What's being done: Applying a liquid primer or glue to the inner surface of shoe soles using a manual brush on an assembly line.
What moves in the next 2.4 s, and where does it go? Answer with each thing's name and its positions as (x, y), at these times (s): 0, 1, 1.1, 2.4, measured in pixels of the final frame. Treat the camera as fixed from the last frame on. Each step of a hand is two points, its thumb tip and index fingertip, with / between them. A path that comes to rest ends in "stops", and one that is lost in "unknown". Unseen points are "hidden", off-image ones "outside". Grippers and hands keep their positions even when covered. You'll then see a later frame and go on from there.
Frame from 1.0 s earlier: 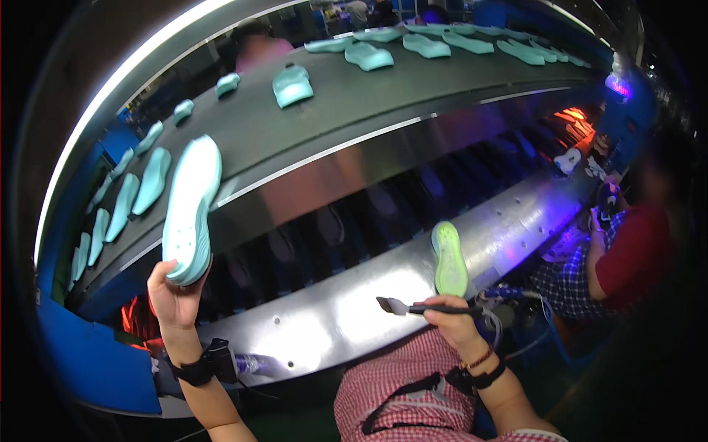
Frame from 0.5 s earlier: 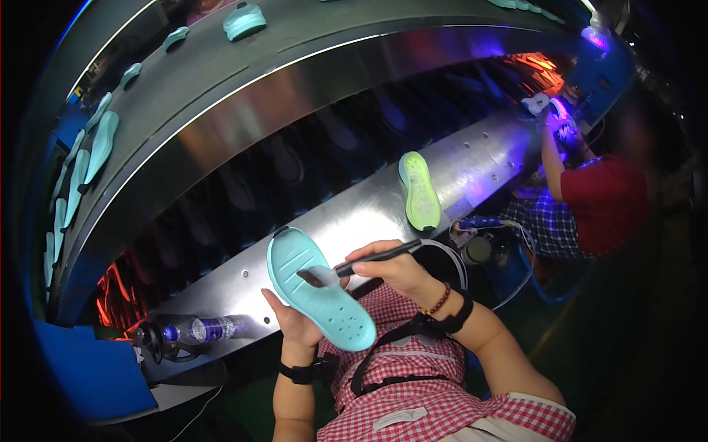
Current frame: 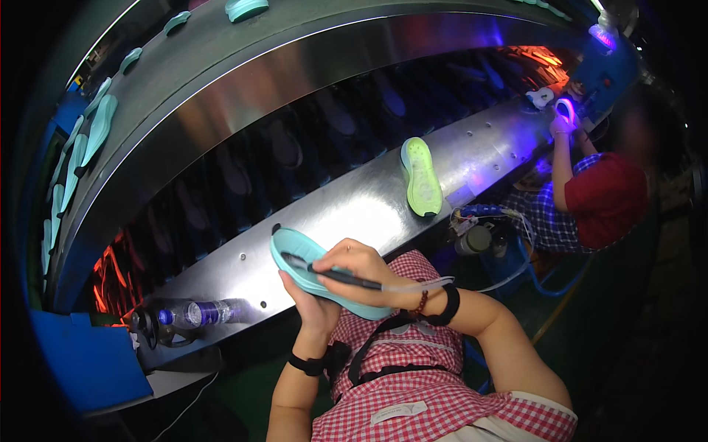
light blue shoe sole: (314, 281) (278, 276) (277, 276) (359, 246)
black-handled glue brush: (336, 275) (378, 283) (377, 282) (414, 323)
left hand: (277, 273)/(307, 248) (226, 297)/(263, 243) (222, 297)/(260, 241) (297, 282)/(336, 266)
right hand: (326, 281)/(316, 267) (369, 319)/(356, 308) (367, 312)/(354, 300) (405, 337)/(387, 333)

